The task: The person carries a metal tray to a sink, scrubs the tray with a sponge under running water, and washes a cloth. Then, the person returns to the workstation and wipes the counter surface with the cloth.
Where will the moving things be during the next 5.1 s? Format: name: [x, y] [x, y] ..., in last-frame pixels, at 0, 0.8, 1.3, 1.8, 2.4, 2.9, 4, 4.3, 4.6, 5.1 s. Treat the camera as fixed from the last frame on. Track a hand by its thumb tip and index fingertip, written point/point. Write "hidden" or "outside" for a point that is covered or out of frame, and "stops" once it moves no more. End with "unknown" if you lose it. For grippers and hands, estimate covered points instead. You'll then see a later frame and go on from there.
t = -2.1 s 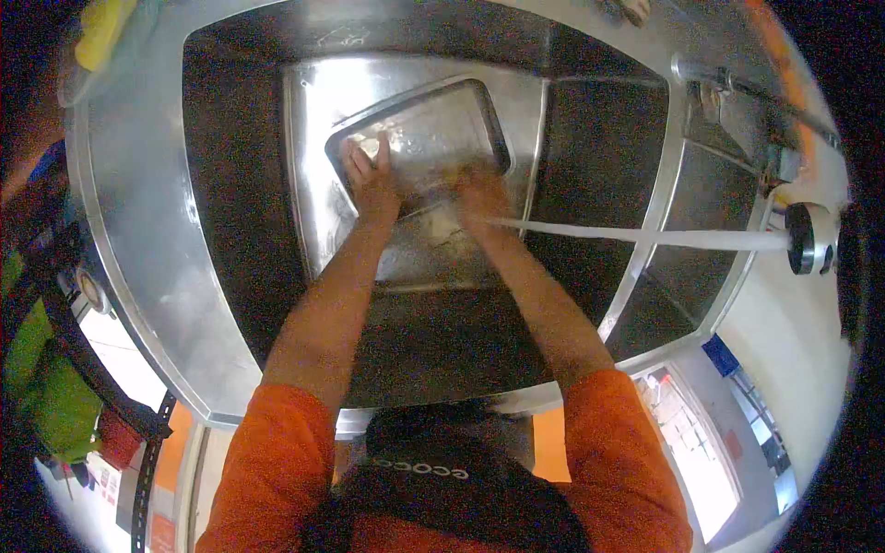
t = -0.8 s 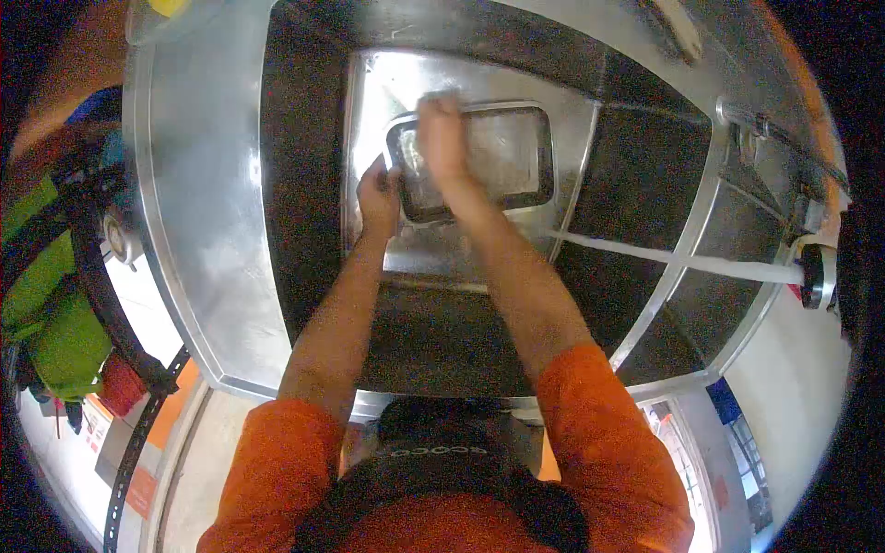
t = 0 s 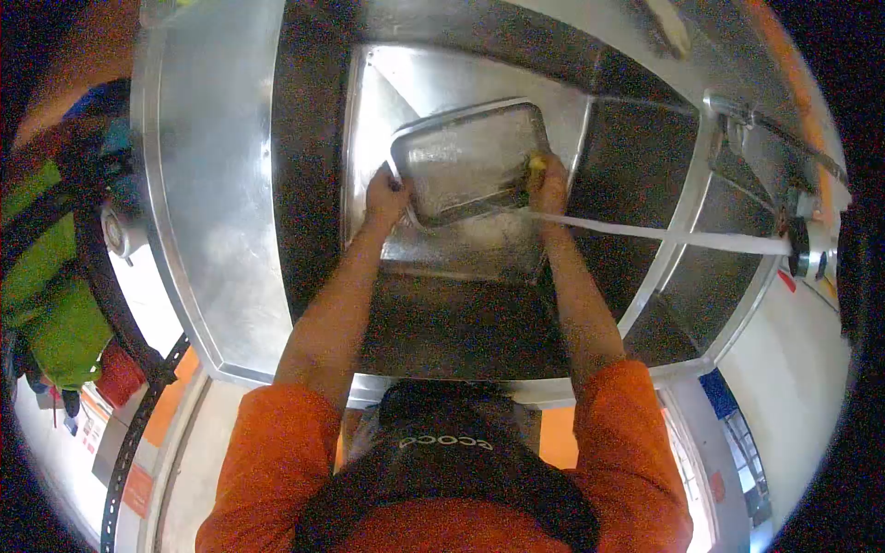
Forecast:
rectangular metal tray: [470, 162] [465, 186] [481, 187] [476, 184] [475, 184] [467, 187] [555, 237] stops
yellow sponge: [536, 165] [537, 181] [515, 161] [410, 177] [449, 215] [513, 193] [435, 73] [414, 69] [447, 74] [451, 76]
yellow cloth: hidden hidden hidden hidden hidden hidden [655, 250] [655, 250] [655, 250] [612, 218]
left hand: [409, 182]/[396, 169] [411, 206]/[404, 199] [429, 182]/[438, 152] [415, 157]/[418, 119] [409, 155]/[409, 122] [492, 181]/[491, 179] [564, 138]/[593, 152] [604, 210]/[643, 219] [524, 138]/[576, 134] [583, 205]/[591, 200]
right hand: [531, 171]/[537, 158] [536, 194]/[542, 183] [521, 175]/[528, 160] [435, 195]/[427, 182] [460, 203]/[456, 190] [529, 192]/[528, 180] [558, 115]/[544, 120] [468, 94]/[477, 93] [584, 150]/[575, 136] [605, 224]/[611, 223]

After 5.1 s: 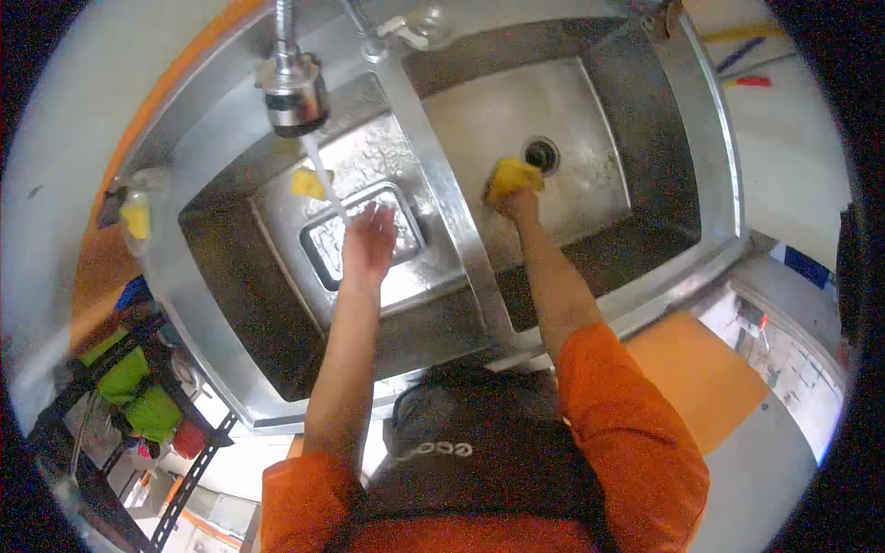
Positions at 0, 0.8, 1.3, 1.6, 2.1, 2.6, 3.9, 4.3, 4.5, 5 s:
yellow cloth: [513, 181] [509, 179] [565, 209] [532, 328] [326, 229] [329, 231] [326, 214] [325, 208] [343, 240] [351, 213]
left hand: [363, 213]/[375, 203] [322, 239]/[334, 226] [334, 121]/[347, 115] [347, 85]/[353, 90] [304, 205]/[322, 200] [294, 213]/[299, 207] [324, 230]/[305, 196] [344, 241]/[325, 201] [365, 246]/[369, 220] [378, 223]/[359, 210]
right hand: [510, 191]/[518, 186] [492, 181]/[492, 181] [628, 223]/[618, 200] [624, 391]/[639, 330] [320, 179]/[316, 172] [341, 152]/[342, 146] [352, 164]/[341, 143] [348, 179]/[340, 163] [315, 206]/[304, 182] [301, 176]/[318, 158]

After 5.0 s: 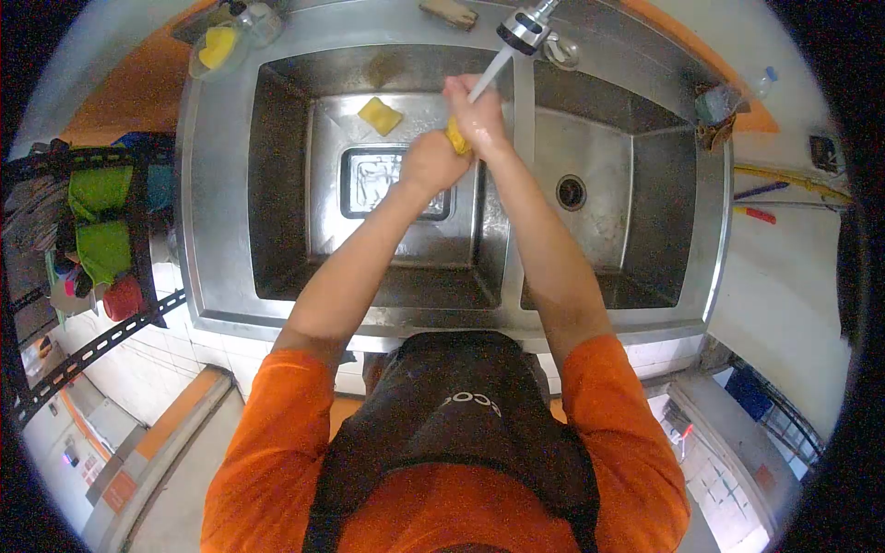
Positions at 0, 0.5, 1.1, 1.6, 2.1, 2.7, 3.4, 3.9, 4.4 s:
yellow cloth: [456, 135] [449, 134] [457, 122] [468, 130] [462, 129] [462, 134] [461, 139] [460, 137] [439, 166]
left hand: [472, 155]/[455, 140] [466, 132]/[470, 147] [473, 138]/[466, 131] [481, 145]/[476, 148] [474, 129]/[480, 143] [474, 142]/[462, 133] [472, 118]/[484, 133] [485, 156]/[470, 154] [465, 153]/[470, 168]
right hand: [443, 84]/[452, 83] [468, 79]/[450, 79] [466, 80]/[453, 79] [450, 83]/[448, 68] [483, 70]/[452, 66] [455, 68]/[464, 59] [481, 101]/[470, 92] [449, 90]/[446, 89] [471, 158]/[455, 123]

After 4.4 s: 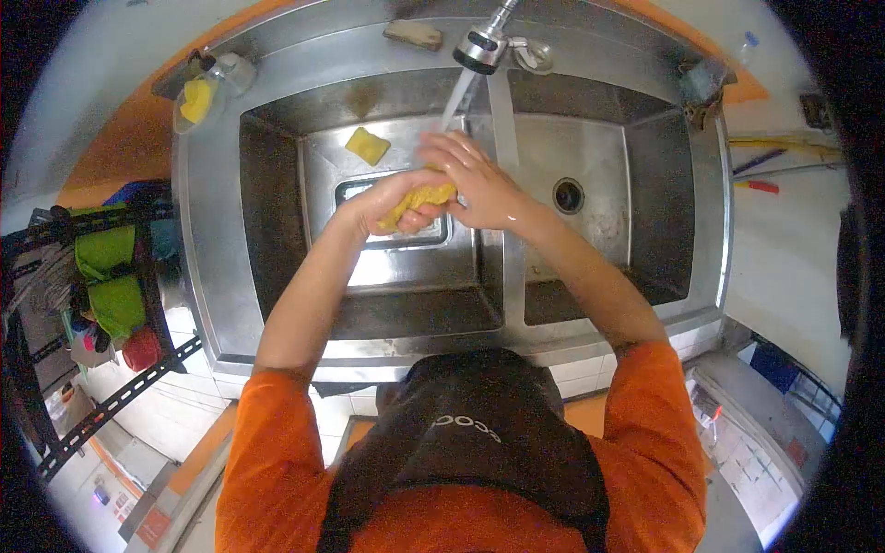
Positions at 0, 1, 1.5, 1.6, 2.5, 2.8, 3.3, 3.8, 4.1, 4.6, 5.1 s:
rectangular metal tray: [393, 212] [393, 212] [393, 212] [393, 212] [397, 214] [390, 206] [344, 182] [392, 167] [376, 183] [300, 219] [242, 298]
yellow cloth: [419, 202] [313, 274] [389, 191] [398, 179] [330, 234] [319, 225] [284, 191] [302, 190] [289, 187] [240, 249] [280, 421]
metal faucet handle: [528, 54] [528, 54] [528, 53] [528, 53] [527, 51] [523, 54] [529, 51] [529, 51] [529, 51] [537, 34] hidden
left hand: [441, 186]/[450, 198] [327, 286]/[324, 284] [396, 172]/[410, 168] [396, 168]/[410, 162] [344, 237]/[339, 241] [335, 236]/[329, 232] [312, 215]/[303, 206] [337, 212]/[321, 193] [322, 211]/[312, 198] [267, 276]/[248, 261] [257, 399]/[243, 403]
right hand: [451, 187]/[429, 155] [483, 124]/[484, 113] [403, 151]/[398, 155] [403, 131]/[396, 141] [534, 96]/[536, 56] [533, 87]/[536, 57] [395, 179]/[393, 181] [381, 122]/[371, 126] [425, 164]/[427, 165] [532, 54]/[523, 37] [460, 155]/[457, 143]

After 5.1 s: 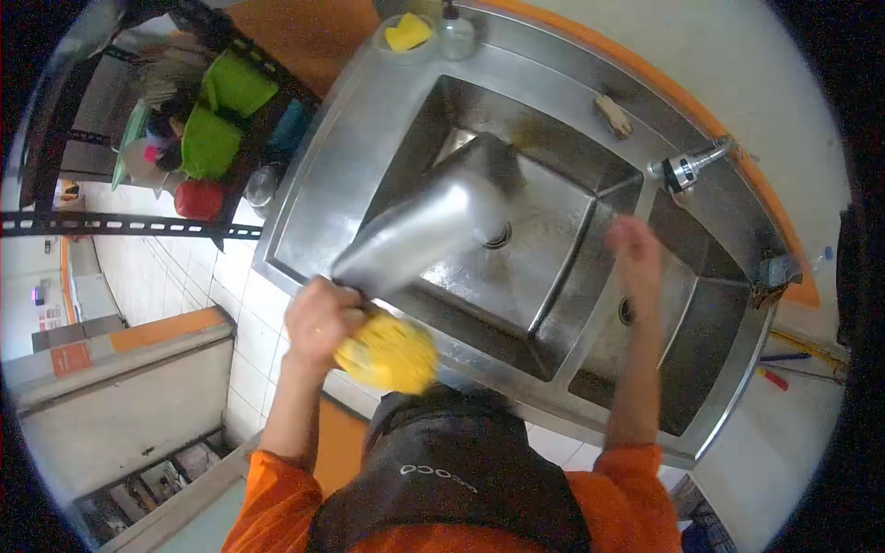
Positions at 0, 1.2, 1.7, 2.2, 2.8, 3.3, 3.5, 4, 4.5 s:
rectangular metal tray: [426, 221] [181, 280] [184, 226] [145, 206] [121, 192] [117, 178] [109, 167] [100, 152] [98, 121]
yellow cloth: [387, 354] [154, 334] [132, 296] [123, 276] [121, 264] [99, 234] [95, 225] [90, 206] [86, 192]
left hand: [370, 319]/[360, 315] [158, 336]/[155, 334] [195, 356]/[199, 359] [124, 283]/[125, 286] [119, 266]/[120, 268] [98, 235]/[99, 240] [101, 228]/[102, 232] [89, 208]/[90, 211] [85, 193]/[87, 190]
right hand: [618, 231]/[618, 221] [188, 267]/[192, 259] [184, 220]/[185, 216] [149, 211]/[152, 207] [119, 188]/[120, 184] [115, 174]/[117, 171] [106, 163]/[107, 161] [97, 152]/[99, 151] [95, 128]/[96, 127]

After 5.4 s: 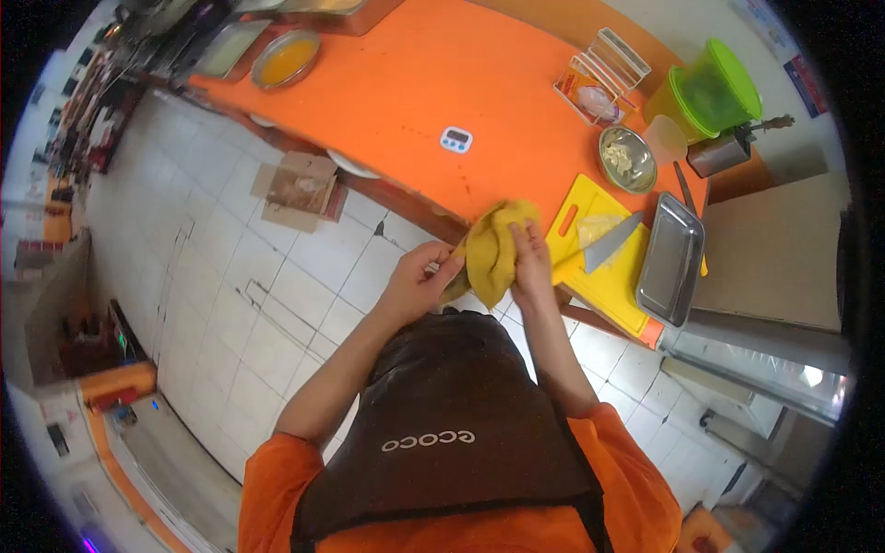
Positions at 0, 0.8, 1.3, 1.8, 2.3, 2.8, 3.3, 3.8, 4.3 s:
yellow cloth: [492, 250] [475, 123] [473, 14] [356, 54] [470, 136] [467, 140] [492, 174] [536, 183] [536, 183]
small white and blue digital timer: [455, 140] [403, 82] [280, 90] [264, 93] [250, 131] [228, 154] [241, 151] [260, 131] [261, 129]
yellow-handled kitchen knife: [599, 250] [599, 250] [599, 250] [599, 250] [599, 250] [599, 250] [599, 250] [595, 250] [493, 203]
left hand: [459, 259]/[452, 271] [401, 91]/[406, 70] [288, 98]/[277, 77] [274, 99]/[260, 81] [256, 141]/[247, 119] [234, 165]/[226, 141] [246, 160]/[242, 139] [264, 142]/[260, 119] [267, 138]/[263, 116]
right hand: [514, 225]/[508, 218] [446, 120]/[468, 108] [452, 10]/[463, 2] [335, 64]/[337, 49] [446, 146]/[467, 130] [446, 143]/[469, 133] [481, 178]/[496, 160] [564, 261]/[585, 265] [475, 230]/[476, 246]

